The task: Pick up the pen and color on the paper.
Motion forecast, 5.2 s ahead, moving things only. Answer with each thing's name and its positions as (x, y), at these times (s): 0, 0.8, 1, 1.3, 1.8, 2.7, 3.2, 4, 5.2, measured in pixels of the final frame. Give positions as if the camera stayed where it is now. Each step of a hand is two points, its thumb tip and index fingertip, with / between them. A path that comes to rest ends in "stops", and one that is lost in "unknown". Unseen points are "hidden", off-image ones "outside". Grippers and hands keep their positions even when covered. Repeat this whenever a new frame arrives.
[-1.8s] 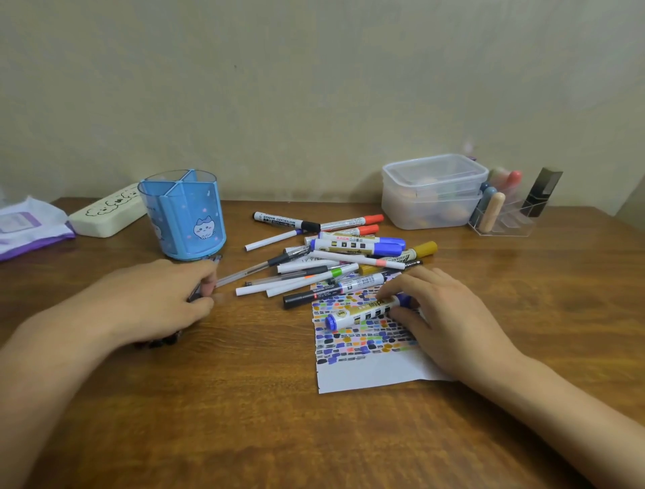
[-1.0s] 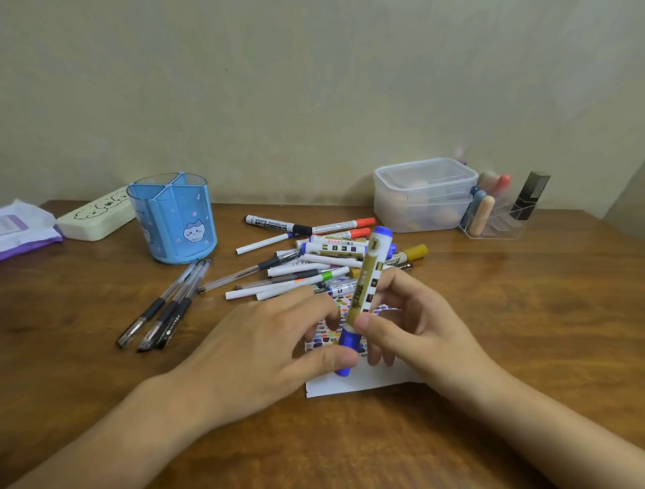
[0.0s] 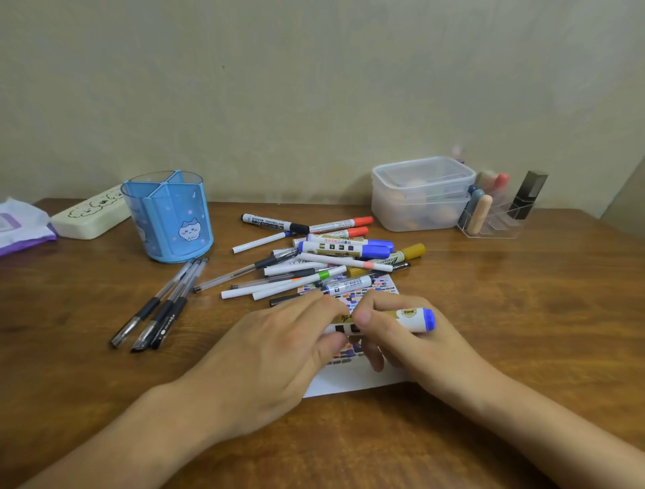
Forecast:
blue-capped white and gold marker: (369, 323) (365, 333) (366, 330) (389, 301) (397, 302) (394, 308) stops
left hand: (351, 335)/(353, 328) (364, 345)/(362, 332) (368, 341)/(375, 317) (368, 356)/(358, 297) (343, 381)/(345, 312) (337, 390)/(346, 319) stops
right hand: (350, 304)/(362, 345) (355, 319)/(370, 358) (358, 319)/(376, 355) (388, 282)/(364, 311) (355, 313)/(360, 320) (360, 329)/(367, 334) (355, 331)/(367, 334) (356, 332)/(364, 335) (355, 330)/(355, 323)

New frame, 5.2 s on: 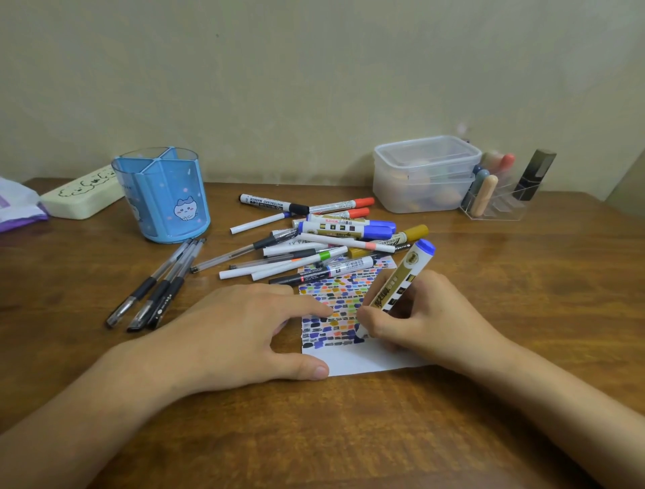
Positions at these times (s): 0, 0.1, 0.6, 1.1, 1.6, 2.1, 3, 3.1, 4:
blue-capped white and gold marker: (394, 288) (397, 286) (401, 271) (389, 271) (370, 274) (343, 298) (338, 302) (342, 299) (185, 286)
left hand: (340, 367)/(349, 300) (340, 366)/(349, 299) (340, 374)/(349, 289) (290, 286)/(311, 266) (310, 300)/(336, 265) (342, 314)/(355, 269) (331, 303)/(319, 310) (335, 299)/(325, 303) (204, 266)/(192, 260)
right hand: (357, 310)/(357, 302) (357, 309)/(364, 305) (359, 284)/(372, 289) (373, 270)/(372, 274) (366, 270)/(369, 268) (350, 308)/(346, 294) (347, 302)/(352, 318) (349, 299)/(357, 316) (374, 283)/(357, 254)

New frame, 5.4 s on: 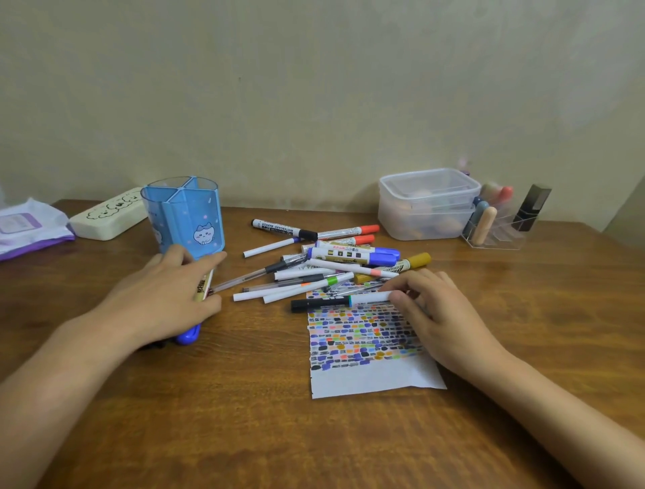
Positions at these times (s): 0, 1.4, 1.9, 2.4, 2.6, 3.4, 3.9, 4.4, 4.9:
black and white marker: (348, 300) (380, 316) (404, 310) (425, 304) (416, 289) (424, 325) stops
left hand: (227, 292)/(230, 240) (364, 327)/(362, 330) unknown
right hand: (388, 293)/(380, 292) (369, 311)/(381, 355) unknown

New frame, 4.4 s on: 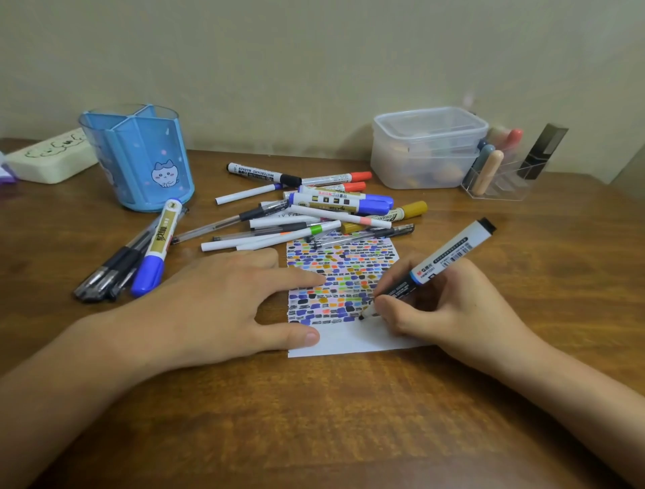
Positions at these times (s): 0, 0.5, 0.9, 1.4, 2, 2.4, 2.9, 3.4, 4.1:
black and white marker: (425, 271) (426, 271) (424, 272) (422, 272) (452, 222) (366, 193) (351, 219) (336, 222) (302, 223)
left hand: (326, 335)/(343, 265) (325, 338)/(343, 266) (325, 336)/(342, 266) (324, 337)/(341, 267) (267, 249)/(295, 217) (289, 258)/(280, 236) (308, 266)/(294, 240) (303, 251)/(306, 236) (290, 238)/(290, 212)
right hand: (377, 303)/(378, 300) (374, 301)/(379, 298) (377, 304)/(378, 300) (376, 301)/(380, 300) (397, 239)/(399, 252) (320, 194)/(315, 208) (318, 214)/(319, 228) (312, 221)/(309, 217) (328, 218)/(320, 221)

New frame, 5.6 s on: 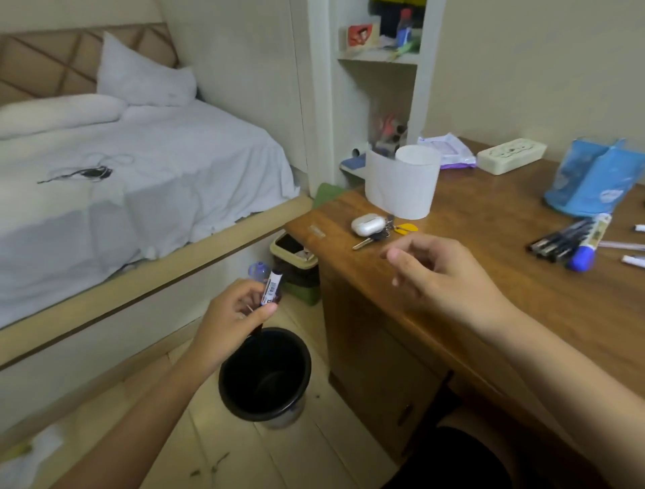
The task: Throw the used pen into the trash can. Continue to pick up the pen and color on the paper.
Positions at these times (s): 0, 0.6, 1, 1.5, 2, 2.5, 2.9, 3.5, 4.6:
left hand: (275, 308)/(275, 299) (264, 301)/(256, 285) (364, 246)/(361, 236) outside outside outside outside outside outside
right hand: (390, 251)/(384, 263) (322, 275)/(314, 280) (468, 248)/(458, 248) outside outside outside outside outside outside

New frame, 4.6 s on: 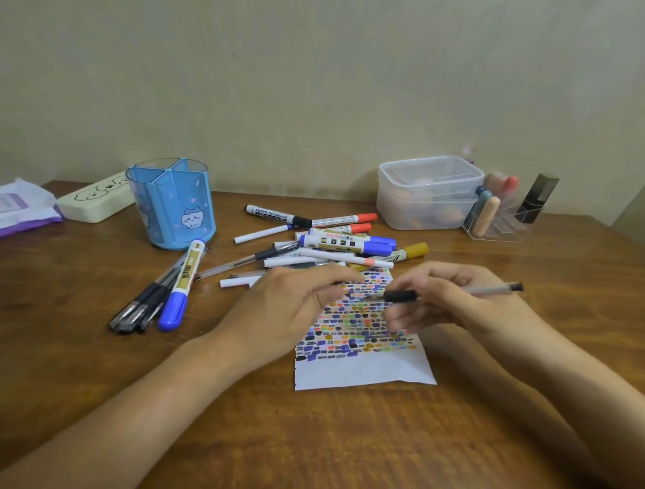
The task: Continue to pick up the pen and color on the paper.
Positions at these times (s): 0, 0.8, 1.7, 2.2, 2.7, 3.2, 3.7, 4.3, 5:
clear gel pen with black grip: (443, 292) (424, 310) stops
left hand: (338, 284)/(363, 280) (358, 374)/(362, 317) (355, 375)/(367, 315) (348, 396)/(369, 314) stops
right hand: (411, 276)/(389, 291) (374, 347)/(373, 346) (374, 348)/(375, 352) (370, 348)/(373, 352) (370, 348)/(372, 352) (372, 346)/(374, 350) stops

